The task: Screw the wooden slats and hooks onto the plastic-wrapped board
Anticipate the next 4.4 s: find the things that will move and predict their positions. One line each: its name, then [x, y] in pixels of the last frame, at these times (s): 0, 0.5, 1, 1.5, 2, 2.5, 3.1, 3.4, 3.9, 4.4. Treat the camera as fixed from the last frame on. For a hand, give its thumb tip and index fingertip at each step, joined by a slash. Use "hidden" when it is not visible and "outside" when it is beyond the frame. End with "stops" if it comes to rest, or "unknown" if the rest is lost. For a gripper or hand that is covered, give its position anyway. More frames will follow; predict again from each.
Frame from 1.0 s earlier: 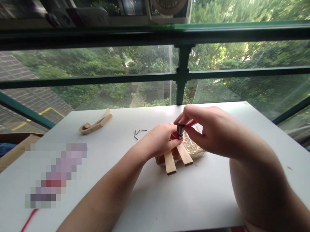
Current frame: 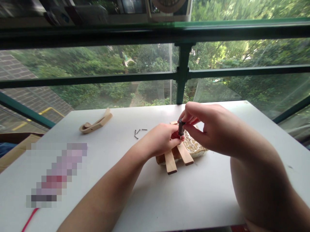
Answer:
right hand: [190, 126]/[186, 125] [191, 125]/[189, 124] [189, 127]/[180, 119] [183, 131]/[187, 131] [191, 132]/[174, 128] [184, 133]/[180, 132] [183, 131]/[191, 132] [181, 132]/[179, 129] [185, 132]/[181, 131] [184, 133]/[182, 133]

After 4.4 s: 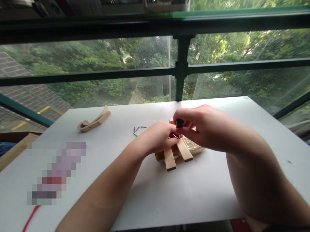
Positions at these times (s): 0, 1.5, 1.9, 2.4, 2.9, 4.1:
left hand: [178, 139]/[176, 143] [179, 138]/[179, 141] [179, 139]/[179, 141] [180, 138]/[178, 141] [182, 138]/[178, 140] [181, 138]/[180, 137]
right hand: [183, 129]/[181, 130] [182, 128]/[182, 127] [182, 128]/[181, 127] [189, 127]/[173, 126] [186, 125]/[186, 124] [183, 127]/[178, 126]

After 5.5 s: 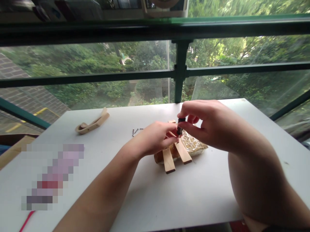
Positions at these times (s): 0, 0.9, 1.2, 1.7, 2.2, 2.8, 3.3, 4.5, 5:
left hand: [177, 139]/[180, 139] [179, 142]/[175, 143] [177, 141]/[175, 142] [168, 141]/[171, 146] [169, 133]/[172, 134] [180, 134]/[176, 132] [175, 134]/[180, 132] [179, 137]/[179, 132] [178, 139]/[180, 136]
right hand: [185, 124]/[184, 123] [184, 125]/[185, 123] [184, 124]/[185, 122] [184, 125]/[184, 124] [183, 125]/[184, 124] [184, 124]/[182, 125] [188, 123]/[178, 124] [186, 124]/[178, 123] [184, 124]/[177, 118]

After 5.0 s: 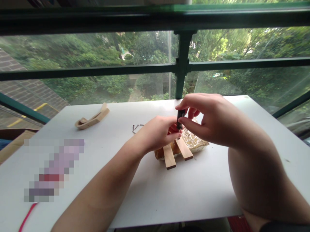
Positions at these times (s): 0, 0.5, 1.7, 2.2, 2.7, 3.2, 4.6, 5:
left hand: [179, 135]/[181, 132] [181, 136]/[182, 134] [179, 138]/[180, 138] [180, 136]/[182, 137] [180, 136]/[182, 138] [181, 135]/[180, 136] [181, 136]/[180, 139] [181, 137]/[182, 139]
right hand: [186, 119]/[179, 113] [188, 117]/[176, 113] [186, 120]/[184, 117] [193, 113]/[180, 111] [190, 116]/[178, 116] [189, 118]/[182, 117] [186, 120]/[179, 118] [190, 121]/[174, 120]

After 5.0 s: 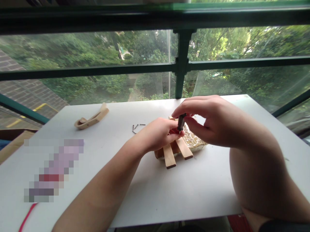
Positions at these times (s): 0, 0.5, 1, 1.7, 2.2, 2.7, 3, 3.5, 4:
left hand: [180, 136]/[182, 138] [180, 136]/[180, 138] [180, 137]/[180, 137] [179, 136]/[178, 138] [180, 136]/[178, 138] [175, 133]/[177, 137] [175, 134]/[178, 136] [178, 136]/[175, 139] [178, 135]/[174, 137]
right hand: [190, 120]/[174, 119] [186, 120]/[175, 119] [183, 123]/[181, 120] [188, 124]/[174, 112] [190, 119]/[179, 118] [183, 119]/[178, 118] [180, 119]/[176, 117] stops

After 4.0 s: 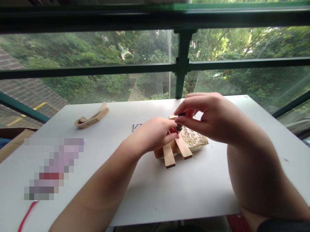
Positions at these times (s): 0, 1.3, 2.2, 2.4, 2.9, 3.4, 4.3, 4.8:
left hand: [177, 135]/[174, 137] [181, 134]/[181, 129] [181, 133]/[181, 130] [181, 134]/[179, 132] stops
right hand: [180, 120]/[176, 119] [180, 120]/[178, 120] [180, 119]/[177, 119] [180, 120]/[177, 120] [183, 121]/[174, 115] [183, 122]/[174, 120] [178, 123]/[186, 121] [187, 124]/[175, 122]

